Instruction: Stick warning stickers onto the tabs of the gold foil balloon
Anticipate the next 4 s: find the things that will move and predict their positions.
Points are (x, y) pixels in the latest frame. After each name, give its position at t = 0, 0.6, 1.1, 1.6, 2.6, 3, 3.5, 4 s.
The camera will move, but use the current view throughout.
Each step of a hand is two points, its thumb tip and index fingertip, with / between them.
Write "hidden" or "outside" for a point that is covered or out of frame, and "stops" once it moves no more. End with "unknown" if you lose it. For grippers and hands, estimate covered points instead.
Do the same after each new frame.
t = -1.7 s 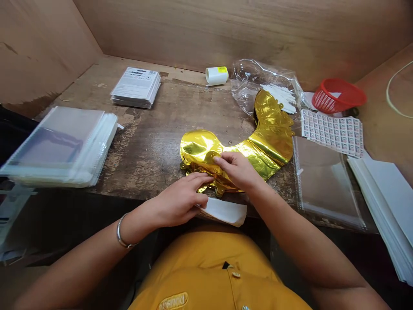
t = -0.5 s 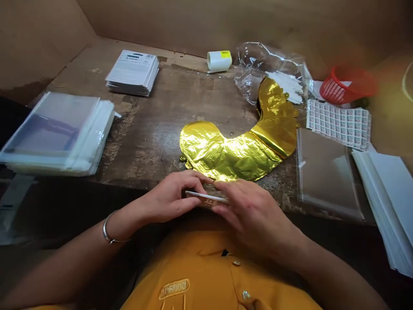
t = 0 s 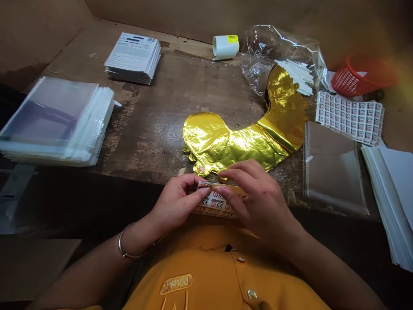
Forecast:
warning sticker sheet: (216, 201) (215, 200) (217, 198) (212, 194) (211, 194) (211, 194) (212, 194) (208, 193)
small warning sticker: hidden (211, 184) (233, 151) (212, 159) (207, 160) (207, 161) (205, 162) hidden
left hand: (214, 189)/(211, 191) (217, 194)/(212, 193) (198, 191)/(204, 191) (195, 186)/(201, 186) stops
right hand: (221, 186)/(219, 178) (217, 187)/(213, 191) (235, 154)/(233, 158) (215, 156)/(216, 163) (211, 157)/(213, 165) (210, 158)/(211, 164) (207, 157)/(218, 151) (213, 173)/(203, 165)

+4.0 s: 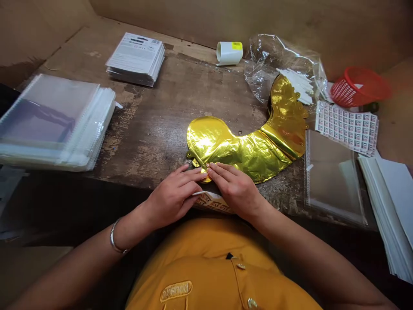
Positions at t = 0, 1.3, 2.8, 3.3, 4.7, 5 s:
warning sticker sheet: (212, 201) (223, 205) (232, 213) (235, 225) (225, 220) (221, 212)
gold foil balloon: (234, 154) (276, 107) (288, 116) stops
left hand: (199, 194)/(202, 194) (208, 193)/(207, 196) (202, 215)/(200, 188) (212, 211)/(207, 204) (203, 200)/(195, 204) (198, 198)/(187, 181)
right hand: (216, 181)/(206, 172) (300, 110)/(300, 110) (264, 204)/(255, 198) (268, 217)/(285, 215) (263, 211)/(264, 224) (256, 209)/(250, 213)

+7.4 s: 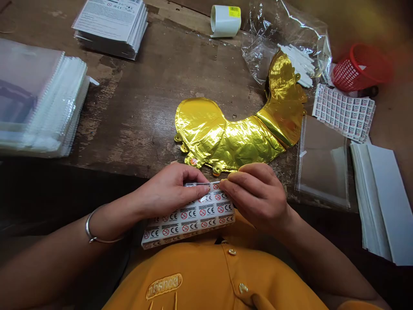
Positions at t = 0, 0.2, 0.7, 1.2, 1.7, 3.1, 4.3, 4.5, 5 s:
warning sticker sheet: (190, 217) (189, 217) (190, 219) (187, 205) (184, 205) (176, 213) (180, 208) (184, 209) (185, 209)
gold foil balloon: (226, 140) (226, 140) (226, 140) (226, 140) (226, 140) (221, 126) (288, 100) stops
small warning sticker: (216, 185) (216, 186) (241, 163) (201, 149) (198, 150) hidden hidden hidden hidden
left hand: (214, 189)/(210, 196) (212, 189)/(209, 196) (204, 190)/(204, 192) (185, 176)/(190, 178) (185, 175)/(192, 180) (184, 176)/(183, 179) (198, 174)/(197, 178) (200, 175)/(200, 180) (194, 180)/(191, 183)
right hand: (225, 190)/(221, 188) (224, 192)/(221, 188) (242, 161)/(244, 163) (208, 144)/(208, 149) (204, 147)/(204, 151) (207, 143)/(211, 155) (317, 83)/(320, 78) (217, 167)/(216, 146) (208, 178)/(207, 180)

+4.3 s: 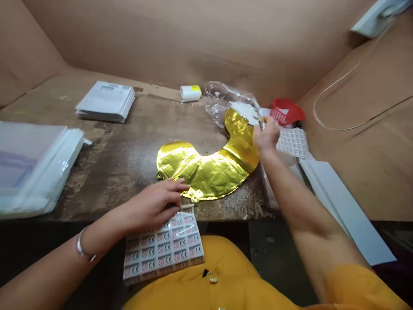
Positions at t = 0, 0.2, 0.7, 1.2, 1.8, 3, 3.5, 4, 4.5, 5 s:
warning sticker sheet: (165, 245) (167, 245) (168, 245) (170, 235) (167, 238) (169, 246) (170, 246) (168, 237) (171, 237) (165, 240)
left hand: (180, 207)/(180, 211) (180, 208)/(181, 213) (175, 213)/(173, 217) (150, 168)/(162, 165) (161, 197)/(163, 194) (180, 207)/(176, 214) (179, 207)/(177, 214) (179, 210)/(175, 216) (179, 212)/(178, 217) (182, 212)/(175, 221)
right hand: (255, 126)/(257, 123) (193, 198)/(190, 181) (188, 210)/(188, 211) (187, 206)/(187, 209) (187, 207)/(187, 210) (190, 212)/(180, 210) (190, 210)/(181, 207) (188, 207)/(187, 206) (187, 211)/(186, 202) (187, 211)/(183, 213)

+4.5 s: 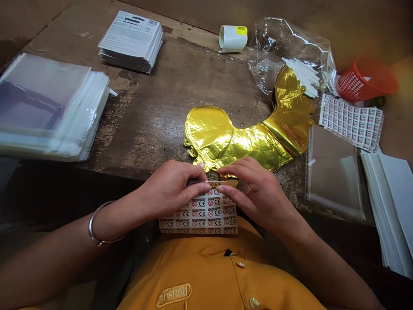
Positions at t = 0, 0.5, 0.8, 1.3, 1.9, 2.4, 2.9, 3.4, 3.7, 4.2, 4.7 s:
warning sticker sheet: (199, 209) (194, 211) (199, 206) (207, 211) (206, 210) (207, 210) (198, 214) (204, 197) (195, 198) (198, 198) (220, 189)
gold foil balloon: (234, 145) (234, 145) (234, 145) (234, 145) (234, 145) (234, 145) (234, 145) (233, 138) (235, 135) (275, 101) (293, 110)
small warning sticker: hidden (212, 183) (222, 179) (211, 156) (207, 156) (204, 156) hidden hidden hidden hidden hidden
left hand: (210, 186)/(206, 190) (213, 186)/(203, 194) (205, 190)/(202, 196) (196, 189)/(200, 193) (201, 191)/(202, 192) (203, 190)/(202, 192) (198, 195)/(194, 201) (194, 184)/(193, 189) (207, 181)/(201, 184) (208, 182)/(200, 187) (213, 180)/(212, 185)
right hand: (220, 187)/(218, 176) (222, 187)/(215, 187) (234, 173)/(229, 175) (216, 153)/(217, 158) (211, 154)/(212, 159) (206, 155)/(213, 153) (209, 169)/(201, 160) (216, 147)/(225, 159) (221, 142)/(227, 147) (297, 106)/(296, 107) (242, 160)/(241, 141)

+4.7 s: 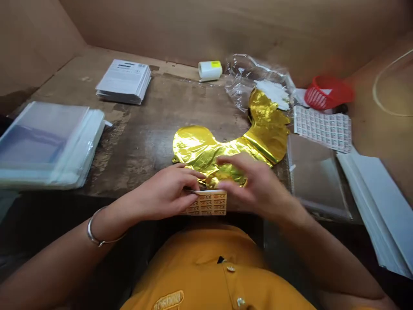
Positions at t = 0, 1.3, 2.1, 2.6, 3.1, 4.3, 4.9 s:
warning sticker sheet: (203, 203) (188, 219) (189, 205) (188, 205) (189, 206) (195, 206) (195, 210)
gold foil balloon: (216, 155) (216, 155) (216, 155) (216, 155) (216, 155) (208, 152) (217, 151)
small warning sticker: hidden (198, 198) (195, 166) (194, 170) (193, 171) hidden hidden
left hand: (196, 196)/(197, 200) (194, 205)/(197, 201) (178, 191)/(181, 194) (177, 193)/(180, 195) (177, 193)/(180, 195) (182, 196)/(183, 199) (188, 196)/(188, 199)
right hand: (219, 175)/(217, 158) (206, 201)/(198, 199) (200, 162)/(201, 164) (198, 168)/(200, 172) (198, 169)/(199, 173) (202, 163)/(209, 172) (228, 150)/(227, 152)

